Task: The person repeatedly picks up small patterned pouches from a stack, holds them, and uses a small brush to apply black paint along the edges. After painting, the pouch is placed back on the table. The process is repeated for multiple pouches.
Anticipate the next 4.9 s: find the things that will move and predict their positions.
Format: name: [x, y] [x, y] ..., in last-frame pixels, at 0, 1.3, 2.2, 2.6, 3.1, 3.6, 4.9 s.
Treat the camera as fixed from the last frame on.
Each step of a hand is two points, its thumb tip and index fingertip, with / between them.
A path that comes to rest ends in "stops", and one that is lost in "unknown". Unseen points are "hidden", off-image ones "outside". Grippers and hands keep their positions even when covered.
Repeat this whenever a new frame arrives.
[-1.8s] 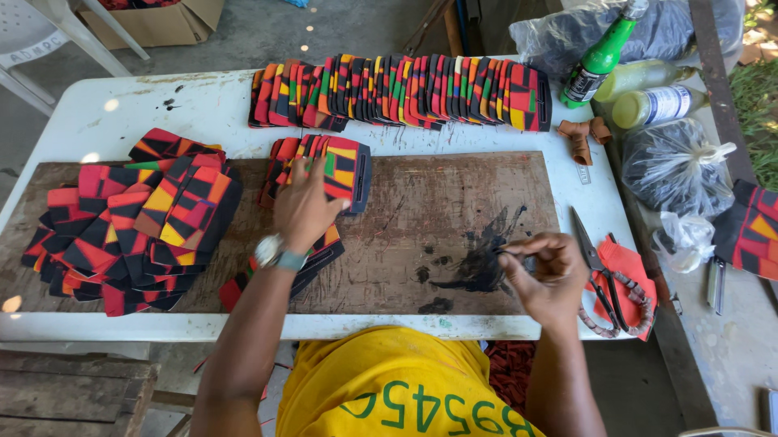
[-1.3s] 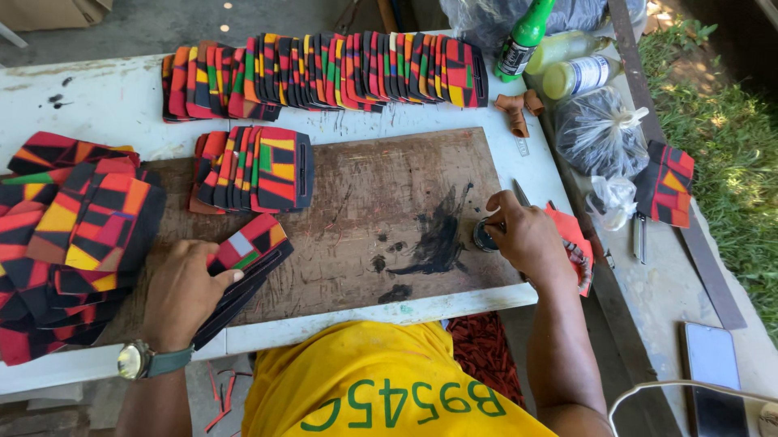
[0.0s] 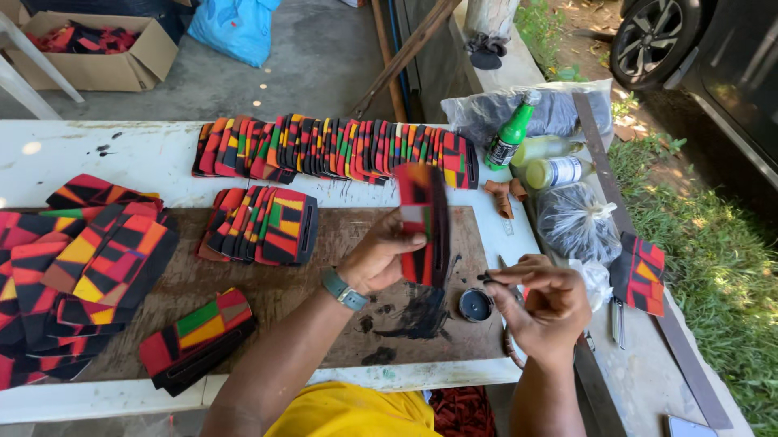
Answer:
red patterned pouch with grey patch: [422, 225] [437, 220] [443, 255] [434, 263] [374, 232] [382, 228] [422, 249]
small black paint brush: [489, 278] [462, 276] [477, 241] [485, 215] [442, 277] [438, 277] [453, 265]
left hand: [421, 239]/[429, 214] [434, 233]/[438, 203] [434, 266]/[446, 228] [423, 275]/[438, 240] [376, 245]/[376, 218] [384, 243]/[382, 214] [419, 261]/[425, 227]
right hand: [492, 288]/[528, 281] [460, 281]/[487, 278] [478, 249]/[511, 245] [484, 220]/[518, 213] [449, 278]/[445, 261] [442, 286]/[443, 267] [451, 272]/[479, 269]

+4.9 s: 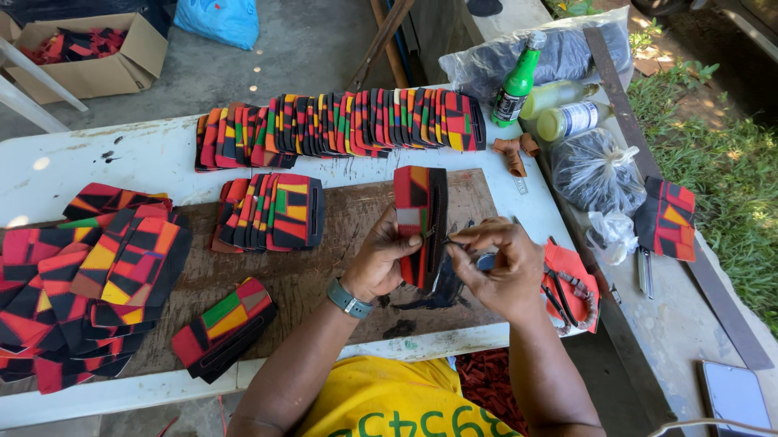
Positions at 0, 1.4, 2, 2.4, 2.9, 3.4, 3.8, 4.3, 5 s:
red patterned pouch with grey patch: [421, 226] [423, 225] [416, 203] [424, 228] [424, 249] [304, 203] [291, 213] [302, 210] [302, 210]
patterned pouch with green and yellow blocks: [224, 324] [224, 324] [224, 324] [224, 324] [224, 324] [224, 324] [224, 324] [238, 308] [388, 211]
small black paint brush: [451, 240] [452, 222] [444, 272] [453, 237] [467, 198] [468, 259] [479, 249] [493, 260] [495, 243]
left hand: [418, 238]/[421, 203] [420, 237]/[424, 205] [415, 218]/[413, 180] [419, 241]/[423, 203] [415, 266]/[427, 224] [312, 210]/[298, 180] [295, 235]/[265, 200] [243, 326]/[210, 304] [391, 220]/[390, 200]
right hand: [450, 247]/[478, 243] [455, 226]/[487, 213] [446, 282]/[474, 274] [456, 244]/[489, 237] [474, 206]/[507, 196] [472, 263]/[495, 252] [483, 256]/[506, 240] [491, 264]/[497, 248] [499, 251]/[523, 243]

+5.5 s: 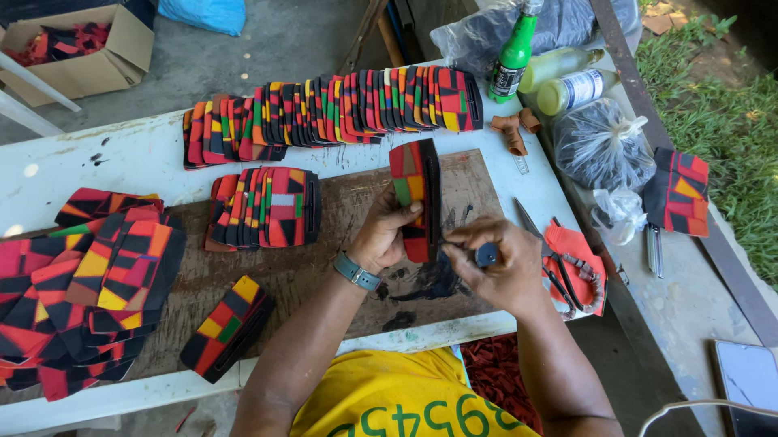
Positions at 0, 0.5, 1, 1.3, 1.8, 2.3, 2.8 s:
patterned pouch with green and yellow blocks: [416, 200] [417, 214] [427, 247] [429, 242] [417, 202] [405, 197] [420, 225]
small black paint brush: [446, 242] [446, 245] [466, 200] [465, 201] [444, 237] [439, 255] [454, 239]
left hand: [418, 206]/[423, 184] [422, 218]/[427, 191] [423, 254]/[436, 224] [426, 250]/[440, 219] [422, 205]/[425, 178] [418, 199]/[420, 168] [426, 228]/[431, 192]
right hand: [446, 249]/[475, 244] [447, 251]/[477, 248] [470, 206]/[502, 196] [470, 207]/[504, 197] [445, 241]/[471, 239] [439, 258]/[463, 260] [455, 248]/[491, 246]

